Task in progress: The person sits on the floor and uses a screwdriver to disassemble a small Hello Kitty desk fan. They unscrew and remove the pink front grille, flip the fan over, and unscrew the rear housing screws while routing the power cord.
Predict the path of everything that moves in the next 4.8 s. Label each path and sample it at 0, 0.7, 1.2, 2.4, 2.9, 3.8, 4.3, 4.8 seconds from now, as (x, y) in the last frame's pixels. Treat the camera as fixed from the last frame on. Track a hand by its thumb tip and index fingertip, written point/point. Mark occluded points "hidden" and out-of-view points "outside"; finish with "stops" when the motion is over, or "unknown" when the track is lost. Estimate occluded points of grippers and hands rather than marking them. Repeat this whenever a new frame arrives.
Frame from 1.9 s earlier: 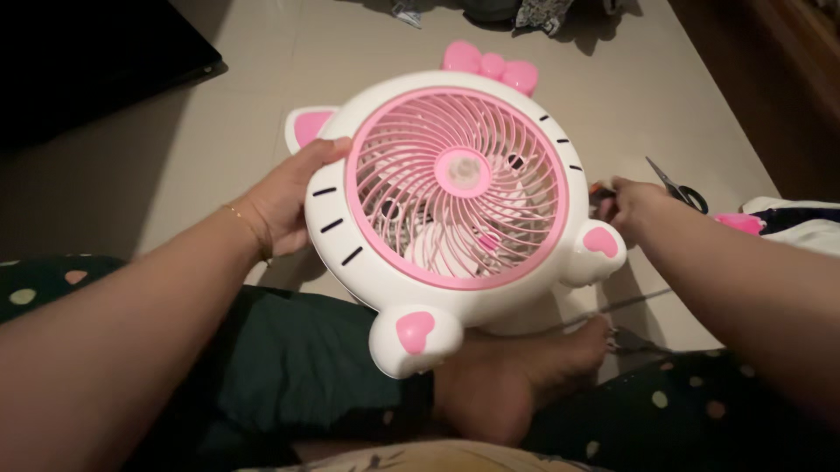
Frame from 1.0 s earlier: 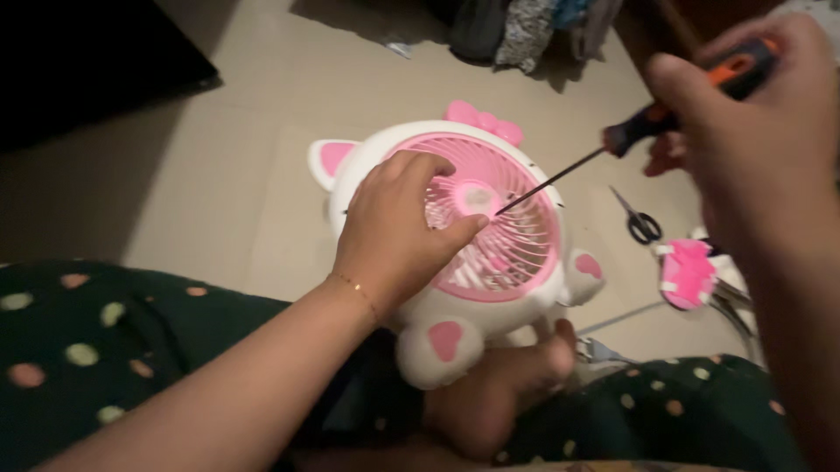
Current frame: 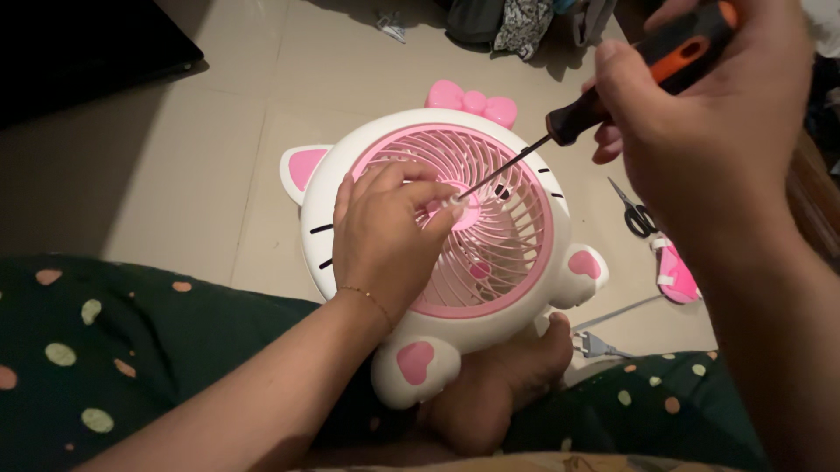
round pink fan grille: (451, 218) (451, 214) (450, 213) (455, 201) stops
black and orange screwdriver: (571, 122) (510, 115) (501, 116) (521, 125) (521, 116) (506, 105) (511, 110) (516, 98)
left hand: (457, 211)/(449, 197) (450, 206)/(453, 191) (452, 205)/(451, 188) (458, 194)/(455, 181) (466, 200)/(446, 182) (460, 213)/(444, 188) (462, 217)/(451, 187) (463, 216)/(451, 187)
right hand: (615, 49)/(658, 34) (510, 38)/(525, 31) (507, 42)/(511, 28) (536, 105)/(558, 46) (518, 21)/(563, 69) (496, 57)/(528, 19) (525, 87)/(518, 22) (511, 10)/(519, 11)

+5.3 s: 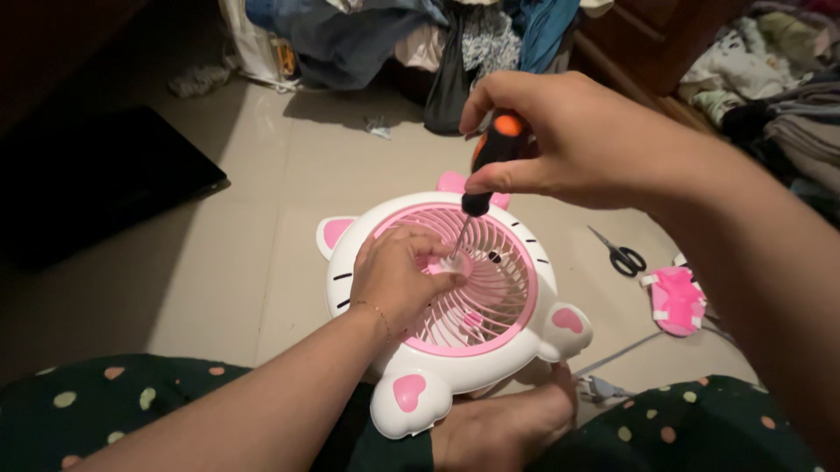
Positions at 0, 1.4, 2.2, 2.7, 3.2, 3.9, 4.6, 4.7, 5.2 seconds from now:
black and orange screwdriver: (476, 201) (468, 185) stops
right hand: (483, 189)/(484, 133) (475, 138)/(460, 82) (467, 136)/(473, 98) (474, 128)/(482, 100) (474, 141)/(473, 110) (495, 130)/(490, 104) (474, 135)/(474, 99) (485, 141)/(487, 86) (479, 141)/(480, 80)

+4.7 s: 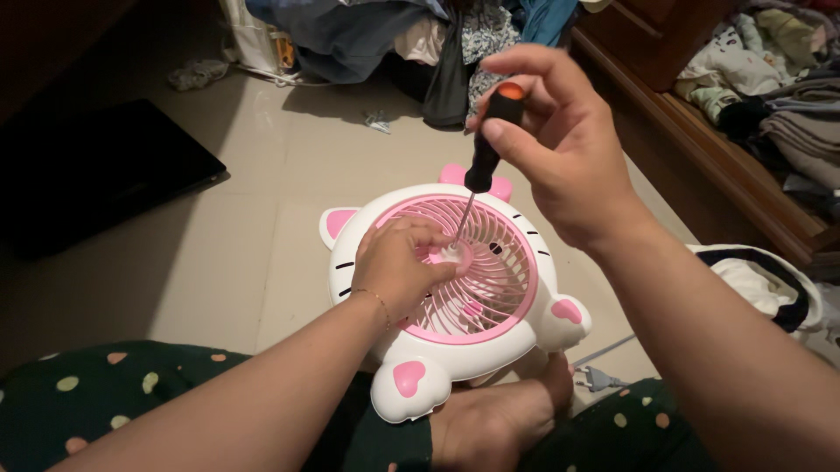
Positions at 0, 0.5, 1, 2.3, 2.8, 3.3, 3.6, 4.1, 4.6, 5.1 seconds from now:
black and orange screwdriver: (479, 177) (477, 177) (481, 179) (493, 174) (558, 122) (560, 256) (551, 242) (607, 295) (584, 279) (546, 271)
small clear screw cap: (451, 253) (451, 249) (451, 248) (460, 243) (453, 230) (465, 217) (475, 211) hidden hidden hidden
left hand: (461, 273)/(447, 246) (463, 269)/(445, 244) (460, 266)/(443, 246) (461, 252)/(457, 239) (453, 239)/(449, 232) (468, 228)/(461, 208) (479, 221)/(469, 207) (404, 215)/(401, 227) (466, 287)/(452, 248) (467, 298)/(433, 241)
right hand: (490, 134)/(492, 78) (483, 135)/(485, 72) (484, 124)/(484, 73) (514, 130)/(497, 81) (642, 52)/outside (484, 207)/(488, 211) (487, 215)/(493, 207) (566, 296)/(567, 291) (563, 292)/(570, 280) (499, 275)/(499, 252)

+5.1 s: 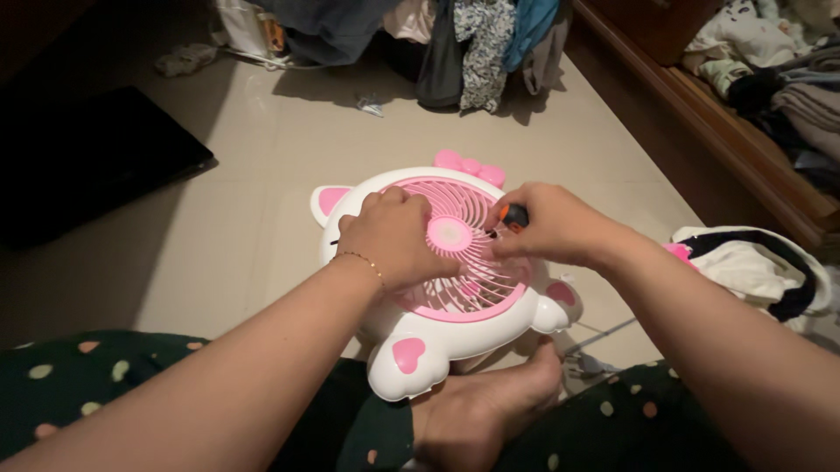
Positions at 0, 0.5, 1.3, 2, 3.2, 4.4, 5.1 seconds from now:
white Hello Kitty desk fan: (436, 262) (434, 260) (432, 259) (435, 261) (445, 264) (459, 268) (439, 265)
round pink fan grille: (448, 244) (448, 241) (446, 242) (447, 244) (450, 247) (464, 252) (438, 254)
black and orange screwdriver: (541, 249) (543, 242) (536, 227) (554, 209) (547, 223) (556, 209) (474, 243)
left hand: (456, 278)/(422, 219) (443, 284)/(401, 216) (436, 293)/(404, 227) (442, 263)/(400, 207) (350, 203)/(353, 234) (354, 217)/(352, 266) (325, 234)/(331, 277)
right hand: (492, 254)/(492, 231) (505, 277)/(488, 231) (512, 265)/(479, 216) (518, 256)/(474, 220) (520, 257)/(486, 229) (511, 242)/(509, 221) (415, 309)/(428, 200)

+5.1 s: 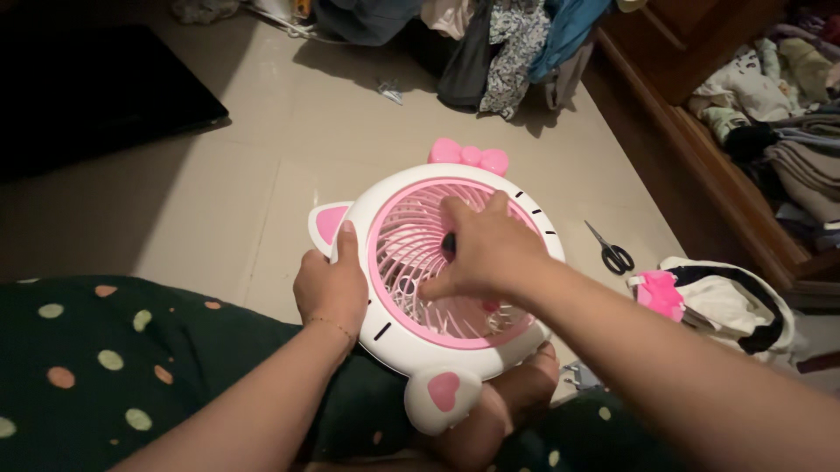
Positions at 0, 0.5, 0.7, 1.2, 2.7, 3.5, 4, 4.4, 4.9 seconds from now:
white Hello Kitty desk fan: (453, 269) (449, 264) (446, 261) (449, 261) (439, 267) (453, 266) (471, 265) (478, 272) (474, 277)
round pink fan grille: (458, 260) (453, 254) (450, 254) (454, 252) (443, 256) (466, 249) (485, 247) (494, 253) (486, 256)
black and orange screwdriver: (490, 254) (460, 230) (500, 256) (484, 301) (470, 282) (601, 293) (572, 285) (570, 299) (562, 303)
left hand: (347, 225)/(342, 266) (338, 224)/(331, 266) (333, 220)/(326, 257) (334, 224)/(331, 258) (338, 232)/(330, 261) (407, 230)/(354, 200) (459, 226)/(419, 214) (438, 218)/(425, 216) (435, 229)/(401, 224)
right hand: (430, 307)/(450, 208) (403, 274)/(410, 213) (385, 315)/(393, 210) (390, 309)/(388, 248) (421, 312)/(437, 203) (525, 257)/(546, 254) (522, 236)/(543, 252) (529, 251)/(539, 258) (507, 258)/(531, 262)

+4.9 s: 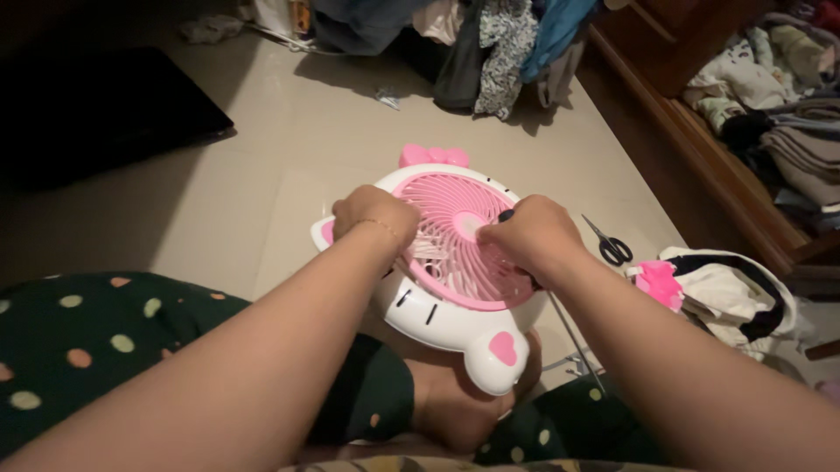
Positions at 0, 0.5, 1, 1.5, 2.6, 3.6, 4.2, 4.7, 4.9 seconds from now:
white Hello Kitty desk fan: (450, 257) (440, 257) (447, 255) (450, 252) (451, 242) (443, 238) (436, 229) (436, 234) (453, 240)
round pink fan grille: (465, 237) (455, 239) (481, 207) (454, 224) (565, 183) (580, 238) (553, 258) (560, 262) (560, 262)
black and orange screwdriver: (541, 281) (560, 261) (593, 218) (574, 242) (682, 254) (656, 274) (631, 296) (632, 248) (609, 250)
left hand: (412, 213)/(382, 210) (412, 215)/(375, 227) (420, 189)/(392, 204) (398, 202)/(397, 212) (540, 284)/(492, 261) (486, 315)/(498, 288) (478, 306)/(489, 273) (462, 329)/(486, 283) (446, 349)/(480, 308)
right hand: (484, 239)/(511, 243) (515, 280)/(509, 250) (549, 235)/(544, 210) (521, 261)/(508, 231) (636, 182)/(640, 194) (613, 230)/(624, 238) (589, 258)/(601, 268) (578, 187)/(571, 206) (528, 202)/(536, 222)

